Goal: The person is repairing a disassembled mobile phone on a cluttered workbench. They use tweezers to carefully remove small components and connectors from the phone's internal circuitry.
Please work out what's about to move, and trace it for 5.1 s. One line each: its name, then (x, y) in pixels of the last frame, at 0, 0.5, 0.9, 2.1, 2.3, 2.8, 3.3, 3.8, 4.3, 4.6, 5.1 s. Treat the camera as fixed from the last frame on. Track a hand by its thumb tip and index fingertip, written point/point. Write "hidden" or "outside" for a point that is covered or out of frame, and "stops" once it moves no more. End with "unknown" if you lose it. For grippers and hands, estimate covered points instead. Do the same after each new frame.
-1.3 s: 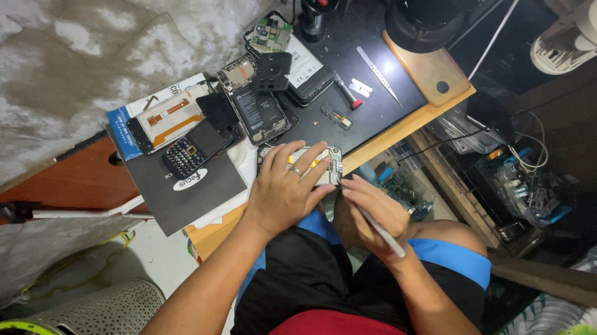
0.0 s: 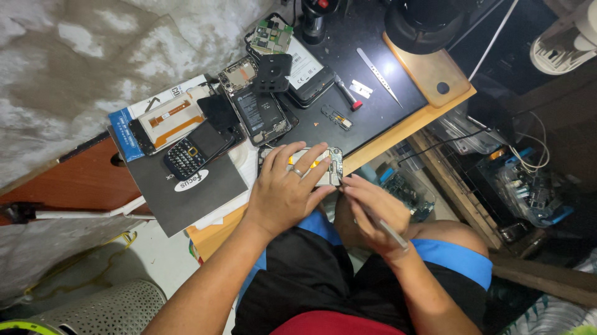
slim metal tweezers tool: (381, 223) (391, 211) (380, 220) (340, 231) (325, 229) (360, 186) (394, 145) (384, 151) (375, 168) (368, 173) (403, 160)
small teal circuit board: (338, 174) (338, 174) (338, 174) hidden hidden (358, 158) (346, 137) (338, 147) (331, 163) (322, 168) (318, 168)
left hand: (331, 189)/(327, 159) (331, 189)/(327, 159) (331, 189)/(327, 159) (328, 192)/(325, 161) (324, 181)/(326, 161) (323, 178)/(326, 158) (331, 186)/(327, 157) (330, 186)/(329, 153) (324, 182)/(326, 158) (318, 176)/(317, 159) (318, 177)/(314, 160)
right hand: (353, 197)/(350, 187) (358, 191)/(355, 184) (352, 194)/(352, 185) (320, 207)/(327, 196) (315, 204)/(315, 195) (365, 168)/(364, 163) (358, 144)/(353, 143) (354, 150)/(347, 147) (341, 164)/(343, 155) (335, 170)/(336, 160) (373, 151)/(357, 154)

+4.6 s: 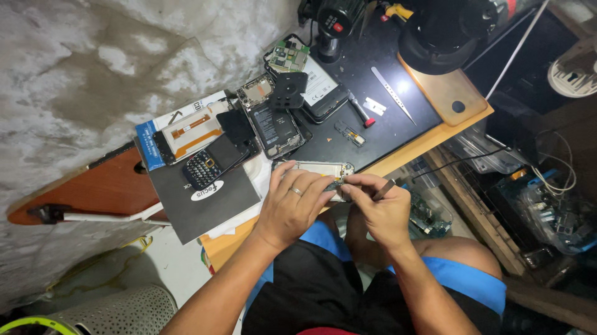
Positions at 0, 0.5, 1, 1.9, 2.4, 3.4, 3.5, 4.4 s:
slim metal tweezers tool: (382, 192) (418, 180) (408, 189) (391, 215) (387, 220) (386, 223) (382, 225) (389, 215)
left hand: (331, 193)/(330, 177) (330, 194)/(327, 178) (328, 192)/(324, 182) (326, 194)/(317, 195) (326, 192)/(317, 194) (326, 193)/(317, 193) (326, 192)/(316, 192) (328, 191)/(323, 182)
right hand: (348, 188)/(349, 177) (387, 170)/(370, 173) (394, 175)/(376, 173) (354, 197)/(359, 189) (352, 197)/(356, 188) (350, 196)/(354, 188) (349, 197)/(353, 189) (354, 192)/(359, 182)

